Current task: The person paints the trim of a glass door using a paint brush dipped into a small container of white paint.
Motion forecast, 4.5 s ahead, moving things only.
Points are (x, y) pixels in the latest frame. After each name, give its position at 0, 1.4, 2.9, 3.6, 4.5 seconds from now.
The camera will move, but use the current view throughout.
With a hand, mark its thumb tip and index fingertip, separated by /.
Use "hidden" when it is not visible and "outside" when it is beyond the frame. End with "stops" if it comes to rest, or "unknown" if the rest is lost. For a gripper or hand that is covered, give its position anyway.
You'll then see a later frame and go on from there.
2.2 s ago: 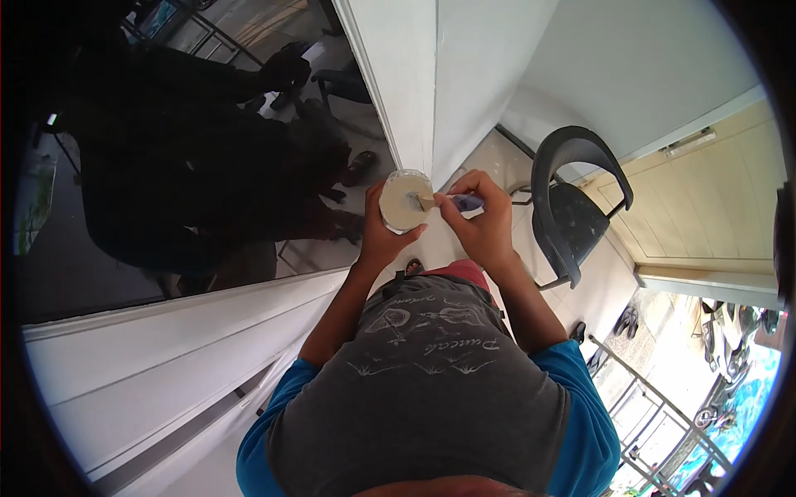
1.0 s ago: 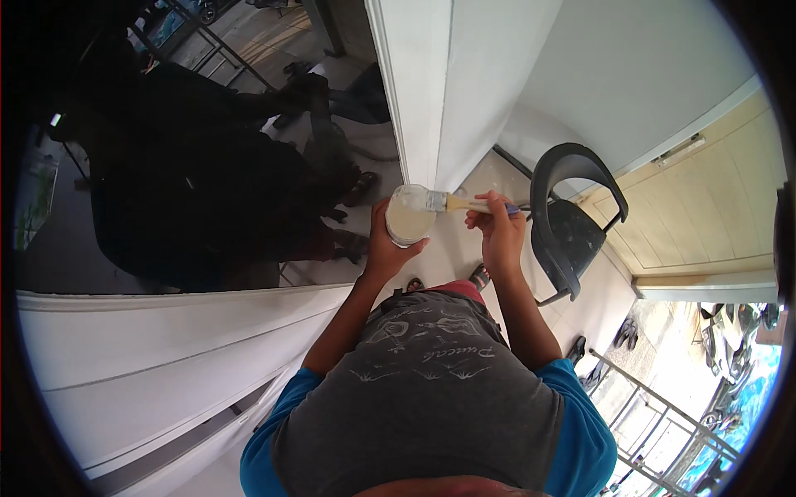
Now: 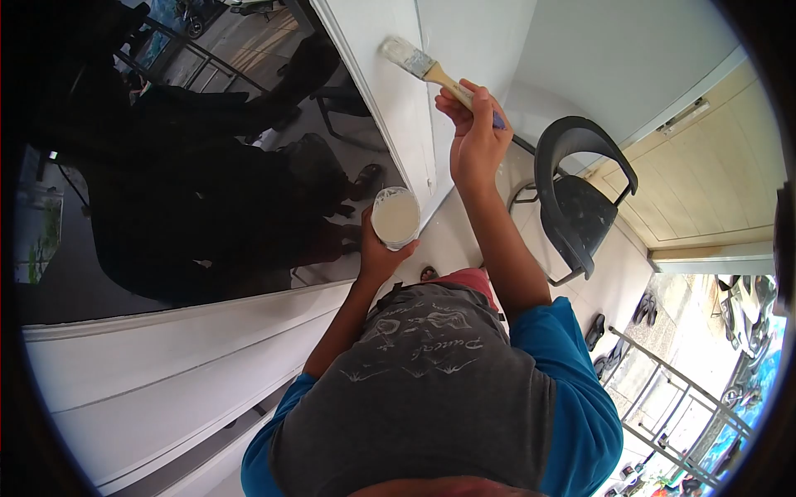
small container of white paint: (396, 217) (396, 217) (574, 249) (649, 349) (663, 401)
paint brush with purple-tipped wooden handle: (443, 80) (440, 108) (629, 275) (650, 413) (642, 454)
left hand: (416, 243)/(384, 204) (417, 243)/(385, 204) (571, 276)/(576, 233) (630, 365)/(658, 341) (647, 410)/(670, 397)
right hand: (482, 89)/(458, 82) (470, 115)/(451, 105) (644, 286)/(632, 276) (648, 429)/(647, 416) (635, 470)/(638, 460)

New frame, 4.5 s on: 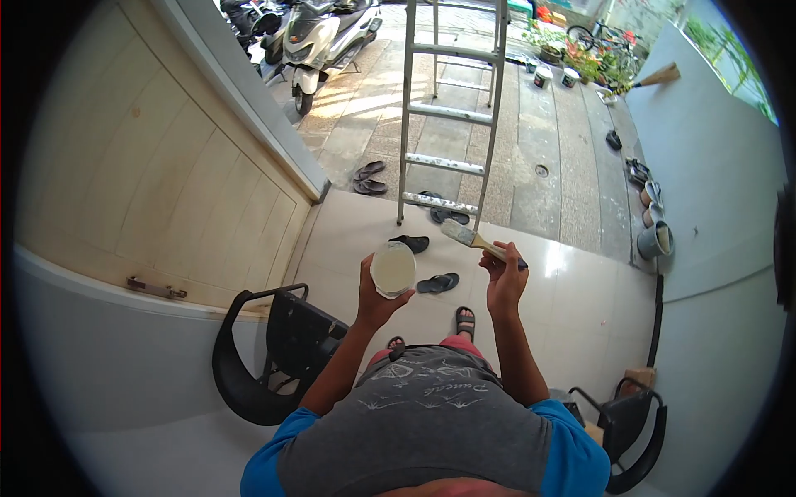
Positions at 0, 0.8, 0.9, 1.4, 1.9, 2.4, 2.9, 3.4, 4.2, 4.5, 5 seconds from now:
small container of white paint: (393, 270) (439, 261) (438, 264) (415, 296) (414, 293) (436, 290) (432, 333) (465, 314) (511, 284) (528, 275) (544, 295)
paint brush with purple-tipped wooden handle: (484, 245) (508, 205) (507, 207) (473, 222) (445, 198) (442, 193) (432, 234) (457, 258) (514, 191) (525, 190) (548, 209)
left hand: (412, 294)/(384, 257) (463, 276)/(424, 251) (464, 280)/(423, 254) (443, 304)/(398, 289) (444, 290)/(398, 292) (462, 280)/(421, 292) (460, 321)/(416, 336) unknown
right hand: (512, 244)/(495, 243) (535, 194)/(517, 199) (535, 195)/(516, 200) (502, 204)/(483, 213) (465, 171)/(450, 189) (454, 163)/(443, 184) (445, 198)/(434, 222) (472, 221)/(459, 245) (522, 159)/(513, 180) (530, 158)/(524, 180) (554, 175)/(546, 198)

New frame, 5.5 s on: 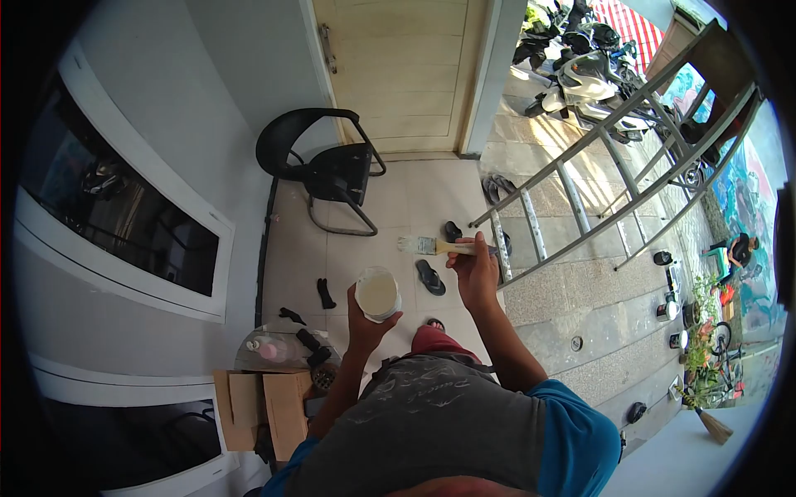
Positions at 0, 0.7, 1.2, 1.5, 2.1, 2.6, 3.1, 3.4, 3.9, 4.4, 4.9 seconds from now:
small container of white paint: (400, 243) (364, 203) (365, 181) (349, 165) (296, 164) (266, 158) (259, 153) (261, 150) (264, 146) (263, 155) (237, 177)
paint brush with purple-tipped wooden handle: (446, 247) (419, 142) (408, 123) (392, 111) (317, 106) (266, 100) (256, 130) (260, 131) (261, 117) (257, 120) (225, 142)
right hand: (483, 233)/(459, 240) (445, 126)/(427, 137) (428, 108)/(414, 118) (413, 96)/(400, 107) (326, 97)/(325, 99) (267, 93)/(267, 92) (260, 132)/(253, 131) (264, 132)/(260, 131) (264, 119)/(258, 117) (258, 122)/(253, 122) (225, 148)/(222, 144)

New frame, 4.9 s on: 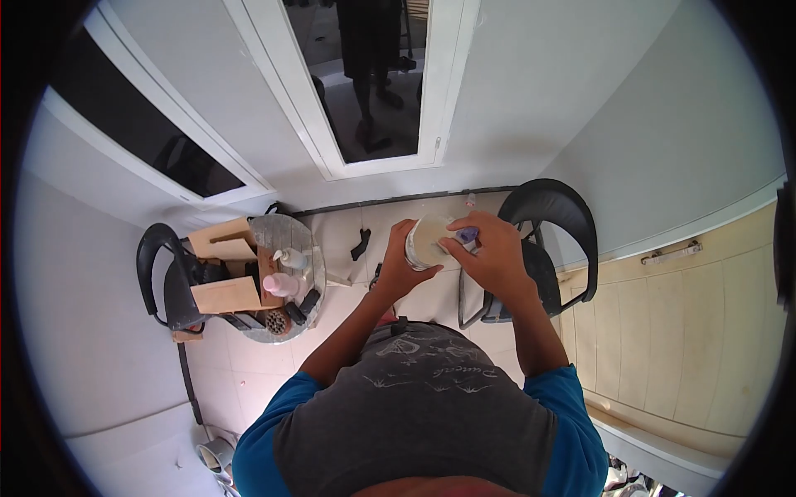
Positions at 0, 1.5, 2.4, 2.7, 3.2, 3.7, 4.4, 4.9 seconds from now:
small container of white paint: (429, 242) (393, 136) (351, 121) (317, 121) (278, 133) (257, 143) (255, 156) (261, 159)
paint brush with purple-tipped wooden handle: (456, 237) (410, 104) (383, 71) (344, 77) (266, 111) (244, 128) (247, 135) (257, 133)
left hand: (439, 270)/(422, 223) (411, 157)/(385, 126) (375, 135)/(332, 116) (342, 137)/(300, 121) (296, 148)/(260, 127) (275, 156)/(239, 138) (275, 167)/(239, 149) (281, 172)/(245, 155)
right hand: (443, 245)/(454, 230) (400, 107)/(409, 104) (396, 54)/(401, 61) (357, 58)/(358, 66) (265, 119)/(267, 107) (245, 136)/(243, 124) (245, 145)/(245, 132) (251, 139)/(260, 128)

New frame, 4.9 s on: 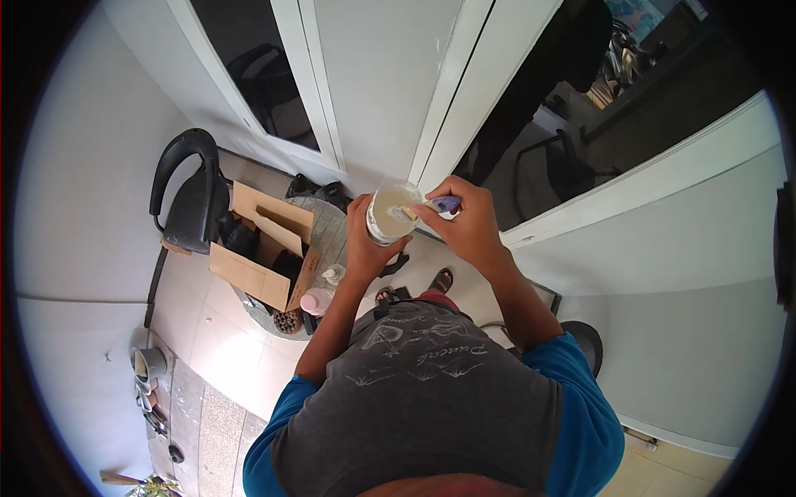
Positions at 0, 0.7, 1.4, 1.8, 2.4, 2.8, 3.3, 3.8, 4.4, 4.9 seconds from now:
small container of white paint: (393, 211) (396, 213) (415, 221) (409, 218) (409, 216) (409, 217) (397, 213) (384, 217) (378, 222) (384, 219)
paint brush with purple-tipped wooden handle: (425, 209) (427, 216) (450, 231) (447, 219) (448, 221) (452, 225) (442, 226) (471, 155) (458, 155) (477, 124)
left hand: (406, 239)/(377, 195) (410, 238)/(380, 194) (419, 244)/(397, 201) (416, 240)/(392, 198) (416, 239)/(392, 199) (417, 240)/(392, 200) (413, 239)/(384, 200) (403, 242)/(371, 205) (399, 245)/(368, 213) (405, 242)/(374, 209)
right hand: (413, 212)/(431, 203) (416, 217)/(435, 211) (457, 242)/(455, 227) (474, 228)/(465, 220) (475, 230)/(467, 218) (474, 230)/(469, 219) (462, 238)/(456, 229) (468, 167)/(466, 164) (456, 156)/(455, 159) (468, 130)/(471, 130)

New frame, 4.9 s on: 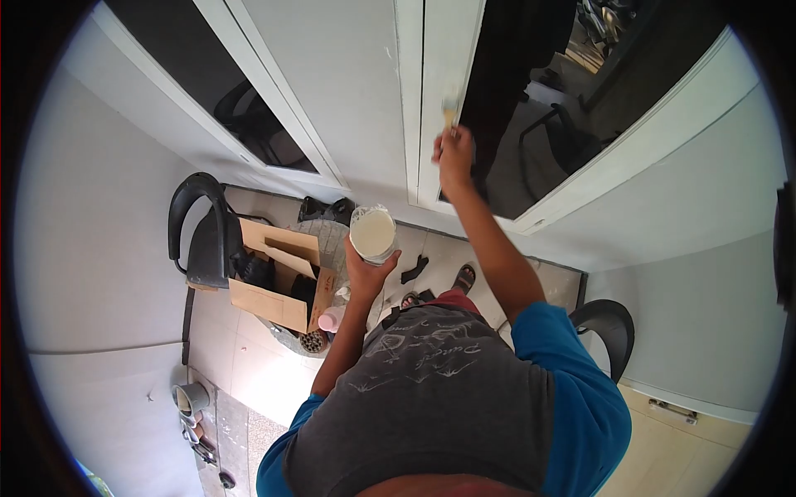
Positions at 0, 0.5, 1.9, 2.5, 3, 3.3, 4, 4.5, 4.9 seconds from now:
paint brush with purple-tipped wooden handle: (450, 121) (473, 52) (455, 108) (439, 169) (464, 73) (438, 172) (439, 153) (451, 61) (433, 159)
right hand: (442, 129)/(446, 128) (463, 69)/(464, 64) (455, 106)/(454, 112) (435, 167)/(435, 171) (465, 83)/(461, 82) (437, 164)/(438, 167) (437, 149)/(437, 151) (451, 73)/(448, 72) (430, 158)/(428, 162)

